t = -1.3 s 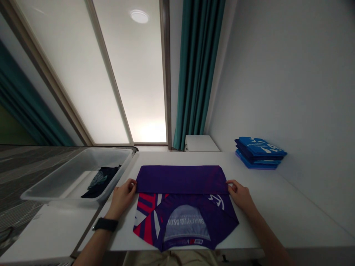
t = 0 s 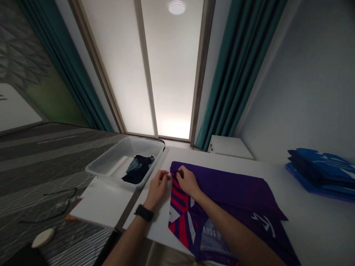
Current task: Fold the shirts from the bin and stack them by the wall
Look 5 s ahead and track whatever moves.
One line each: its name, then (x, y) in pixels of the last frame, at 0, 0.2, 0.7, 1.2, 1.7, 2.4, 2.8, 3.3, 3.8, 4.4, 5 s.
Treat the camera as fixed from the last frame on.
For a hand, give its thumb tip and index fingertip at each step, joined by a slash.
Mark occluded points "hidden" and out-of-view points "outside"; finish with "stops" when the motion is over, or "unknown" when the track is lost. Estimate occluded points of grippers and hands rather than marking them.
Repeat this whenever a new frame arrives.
purple jersey with red and white pattern: (225, 214) (225, 213) (224, 209) (221, 207) stops
left hand: (167, 175)/(169, 174) (167, 167)/(169, 167) (172, 156)/(174, 158) (174, 161)/(175, 161) (174, 160)/(175, 160) (183, 168)/(185, 159) (186, 173)/(183, 164) (181, 170)/(179, 162) unknown
right hand: (178, 173)/(177, 174) (187, 162)/(187, 165) (182, 168)/(182, 170) (172, 193)/(168, 190) (177, 182)/(172, 181) (186, 175)/(187, 165) (191, 175)/(193, 165) stops

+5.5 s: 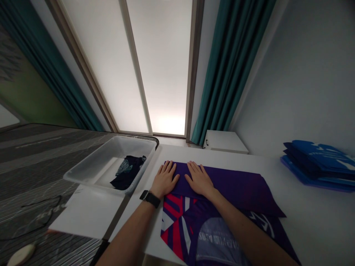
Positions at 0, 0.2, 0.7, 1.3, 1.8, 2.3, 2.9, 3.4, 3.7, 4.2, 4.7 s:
purple jersey with red and white pattern: (218, 211) (218, 211) (218, 211) (218, 211) (218, 211) (218, 211) (217, 200) (216, 201) (216, 201) stops
left hand: (178, 175)/(177, 164) (178, 175)/(176, 164) (181, 175)/(178, 163) (193, 179)/(192, 167) (235, 186)/(232, 171) (268, 195)/(264, 179) (266, 195)/(262, 181) (269, 196)/(264, 181) (269, 196)/(263, 180) (268, 196)/(261, 181) (273, 203)/(270, 187)
right hand: (186, 175)/(187, 163) (189, 174)/(190, 163) (215, 182)/(214, 170) (224, 182)/(224, 170) (254, 174)/(248, 167) (270, 176)/(262, 175) (265, 174)/(262, 174) (265, 175)/(259, 170) (264, 172)/(258, 167) (260, 171)/(256, 166) (268, 173)/(261, 169)

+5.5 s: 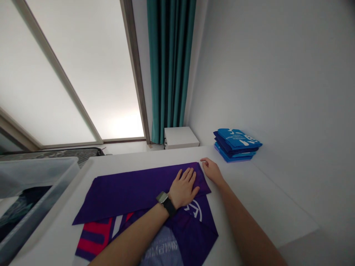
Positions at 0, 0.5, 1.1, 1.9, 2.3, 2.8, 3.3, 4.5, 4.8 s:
purple jersey with red and white pattern: (151, 212) (151, 212) (151, 212) (154, 220) (153, 220) (150, 219) stops
left hand: (200, 186)/(197, 172) (189, 184)/(187, 169) (108, 181)/(112, 173) (94, 179)/(96, 180) (94, 178)/(97, 179) (133, 188)/(135, 173) (144, 193)/(146, 177) (155, 181)/(154, 169) (155, 181)/(154, 168)
right hand: (204, 163)/(200, 161) (204, 164)/(200, 163) (187, 171)/(184, 165) (192, 171)/(192, 163) (192, 171)/(192, 163) (175, 178)/(174, 166) (168, 182)/(170, 168) (185, 169)/(187, 160) (188, 168)/(189, 159)

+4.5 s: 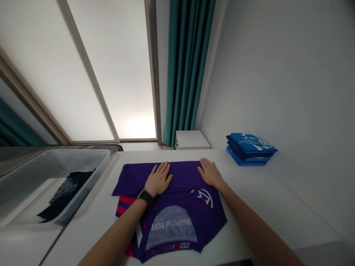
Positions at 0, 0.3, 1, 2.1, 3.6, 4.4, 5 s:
left hand: (172, 175)/(171, 165) (172, 175)/(171, 165) (172, 175)/(171, 165) (204, 175)/(203, 165) (132, 176)/(129, 167) (127, 176)/(127, 168) (154, 178)/(155, 166)
right hand: (198, 168)/(200, 160) (201, 167)/(202, 159) (197, 170)/(200, 162) (204, 170)/(202, 162) (203, 170)/(204, 162) (210, 168)/(210, 162) (183, 174)/(181, 164)

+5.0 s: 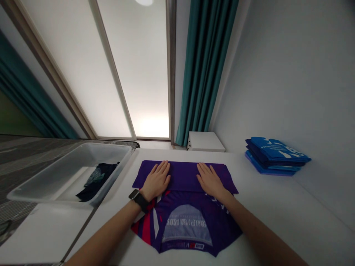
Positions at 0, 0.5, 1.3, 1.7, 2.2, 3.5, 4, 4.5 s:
purple jersey with red and white pattern: (186, 201) (186, 201) (187, 201) (187, 201) (186, 200) (185, 185) (187, 170) (187, 177)
left hand: (169, 176)/(171, 164) (173, 174)/(173, 164) (147, 162)/(152, 161) (145, 164)/(144, 165) (144, 164)/(142, 165) (145, 152)/(147, 152) (146, 146)/(146, 144) (139, 166)/(137, 167)
right hand: (198, 175)/(196, 165) (192, 174)/(194, 164) (219, 165)/(216, 163) (221, 165)/(221, 167) (221, 166)/(222, 169) (222, 156)/(221, 156) (228, 149)/(227, 148) (237, 169)/(234, 168)

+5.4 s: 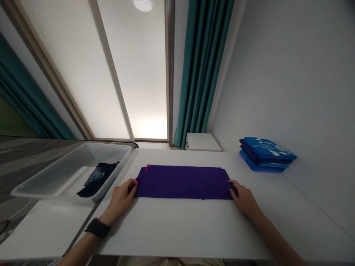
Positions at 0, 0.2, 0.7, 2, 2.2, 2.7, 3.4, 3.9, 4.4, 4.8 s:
left hand: (137, 186)/(137, 186) (136, 185)/(137, 185) (135, 183)/(135, 182) (136, 186)/(138, 186) (136, 185)/(138, 187) (142, 187)/(146, 178) (173, 182)/(174, 171) (173, 181)/(174, 170) (156, 170)/(160, 166) (155, 167)/(156, 167)
right hand: (231, 189)/(227, 182) (231, 190)/(227, 184) (232, 191)/(227, 184) (178, 179)/(182, 168) (182, 178)/(185, 168) unknown

